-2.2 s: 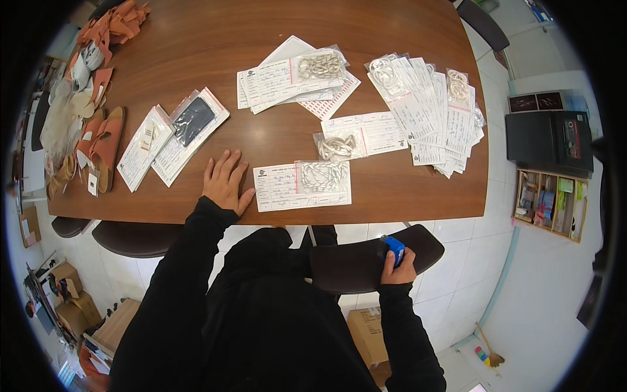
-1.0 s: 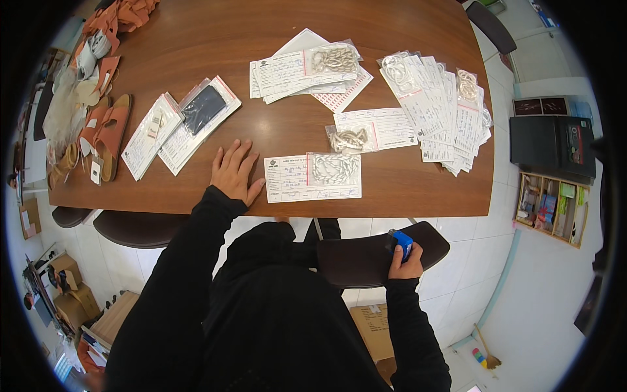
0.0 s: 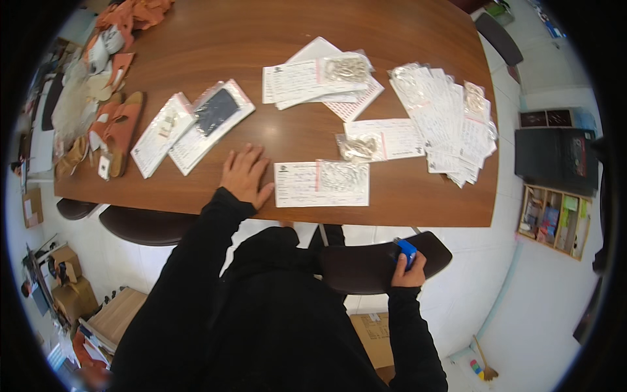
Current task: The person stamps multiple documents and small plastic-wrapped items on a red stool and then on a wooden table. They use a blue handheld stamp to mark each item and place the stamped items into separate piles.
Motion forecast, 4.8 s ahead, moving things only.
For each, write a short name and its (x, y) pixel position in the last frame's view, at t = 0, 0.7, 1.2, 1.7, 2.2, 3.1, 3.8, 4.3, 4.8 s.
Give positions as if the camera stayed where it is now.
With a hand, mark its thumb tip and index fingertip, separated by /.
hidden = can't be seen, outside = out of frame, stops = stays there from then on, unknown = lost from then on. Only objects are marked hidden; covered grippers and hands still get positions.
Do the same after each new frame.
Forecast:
blue handheld stamp: (407, 250) (409, 247) (405, 248) (406, 248) (406, 249) (405, 249) (357, 180) (324, 182) (321, 184)
left hand: (270, 184)/(265, 160) (319, 207)/(322, 187) (314, 205)/(320, 191) (315, 206)/(319, 192) (313, 201)/(318, 188) (318, 189)/(316, 181) (314, 200)/(310, 178) (318, 204)/(305, 163) (317, 205)/(305, 163)
right hand: (404, 255)/(416, 252) (406, 251)/(418, 247) (403, 252)/(416, 249) (403, 252)/(416, 250) (403, 253)/(415, 249) (402, 253)/(414, 250) (358, 193)/(369, 176) (329, 190)/(331, 172) (328, 194)/(328, 177)

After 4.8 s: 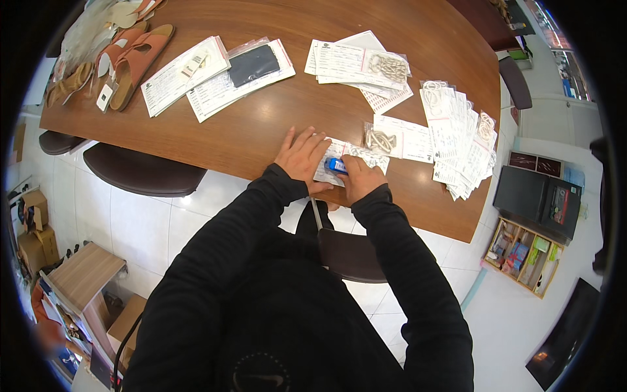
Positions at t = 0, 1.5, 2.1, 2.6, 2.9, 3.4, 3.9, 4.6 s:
blue handheld stamp: (336, 166) (391, 225) (361, 168) (343, 163) (350, 161) (403, 248) (394, 246) (395, 247)
paper card with bagged white braided cord: (339, 167) (339, 164) (341, 172) (343, 175) (340, 174) (345, 173) (364, 66) (353, 88)
paper card with bagged beige cord: (400, 139) (400, 139) (400, 139) (400, 139) (400, 139) (400, 139) (400, 139) (385, 152)
left hand: (327, 184)/(327, 141) (307, 183)/(323, 144) (325, 198)/(332, 151) (323, 197)/(323, 153) (324, 199)/(322, 153) (306, 190)/(327, 146) (334, 87)/(358, 43) (350, 165)/(362, 125)
right hand: (341, 176)/(345, 160) (388, 232)/(401, 226) (356, 172)/(371, 168) (337, 168)/(352, 166) (346, 168)/(360, 168) (398, 250)/(406, 249) (388, 249)/(400, 249) (388, 250)/(399, 250)

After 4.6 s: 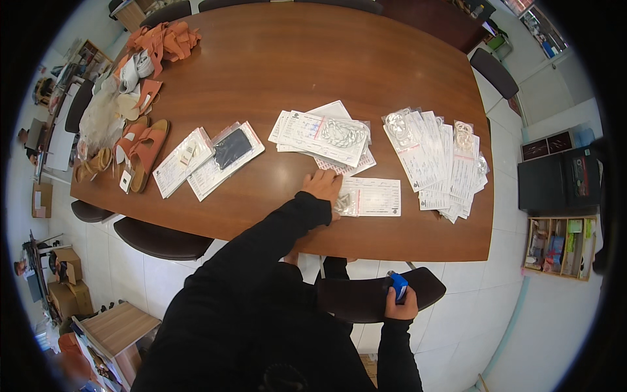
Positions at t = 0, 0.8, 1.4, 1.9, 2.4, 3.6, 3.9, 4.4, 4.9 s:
blue handheld stamp: (399, 285) (402, 281) (400, 282) (406, 273) (367, 219) (404, 225) (370, 224) (366, 231) (365, 227)
paper card with bagged beige cord: (362, 197) (352, 220) (352, 237) (354, 223) (338, 218) stops
left hand: (336, 217)/(339, 178) (317, 239)/(322, 197) (318, 251)/(332, 236) (353, 262)/(364, 240) (342, 256)/(346, 228) (331, 255)/(341, 232) (331, 254)/(341, 232) (334, 256)/(343, 232) (336, 256)/(344, 231)
right hand: (391, 289)/(404, 287) (395, 286)/(407, 283) (393, 286)/(406, 284) (399, 276)/(411, 273) (371, 229)/(374, 215) (402, 229)/(411, 220) (374, 233)/(379, 217) (373, 239)/(375, 223) (371, 235)/(373, 220)

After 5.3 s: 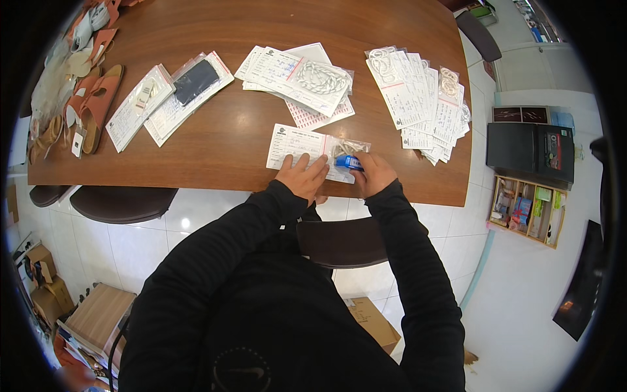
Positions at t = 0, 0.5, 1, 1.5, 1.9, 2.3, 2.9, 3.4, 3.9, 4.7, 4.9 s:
blue handheld stamp: (347, 163) (346, 162) (341, 162) (407, 166) (384, 167) (346, 150) (341, 145) (330, 141) (330, 143) (414, 212) (402, 223)
paper card with bagged beige cord: (317, 153) (318, 152) (318, 153) (318, 154) (333, 160) (330, 158) (330, 157) (329, 157) (329, 157) (334, 164) (329, 179)
left hand: (320, 196)/(325, 167) (313, 195)/(325, 167) (324, 197)/(323, 166) (313, 195)/(326, 167) (308, 198)/(316, 171) (306, 196)/(317, 171) (306, 195)/(318, 171) (321, 198)/(315, 174) (314, 197)/(317, 173) (294, 186)/(309, 143) (288, 190)/(306, 155)
right hand: (354, 172)/(357, 156) (354, 171)/(355, 155) (349, 171)/(350, 155) (401, 176)/(414, 165) (381, 177)/(394, 165) (345, 159)/(355, 144) (336, 152)/(349, 141) (336, 149)/(335, 133) (336, 151)/(335, 137) (409, 216)/(418, 211) (396, 229)/(408, 226)

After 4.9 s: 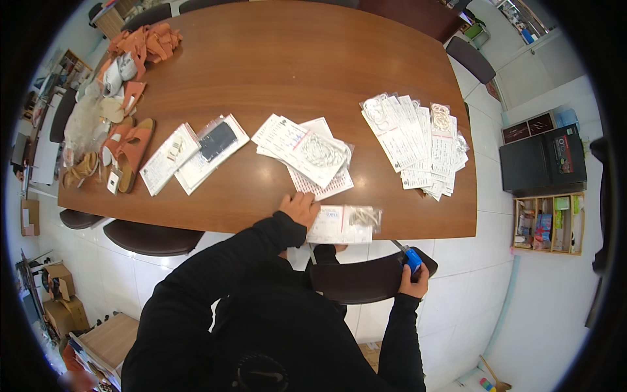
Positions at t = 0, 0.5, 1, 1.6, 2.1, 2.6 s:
blue handheld stamp: (412, 260) (405, 257) (407, 253) (449, 370) outside outside
paper card with bagged beige cord: (335, 223) (314, 161) (360, 187) hidden hidden hidden
left hand: (302, 236)/(316, 204) (274, 180)/(290, 130) (392, 262)/(399, 229) (476, 318)/(462, 320) outside outside
right hand: (406, 266)/(418, 262) (399, 262)/(413, 259) (401, 260)/(408, 256) (449, 373)/(448, 371) outside outside

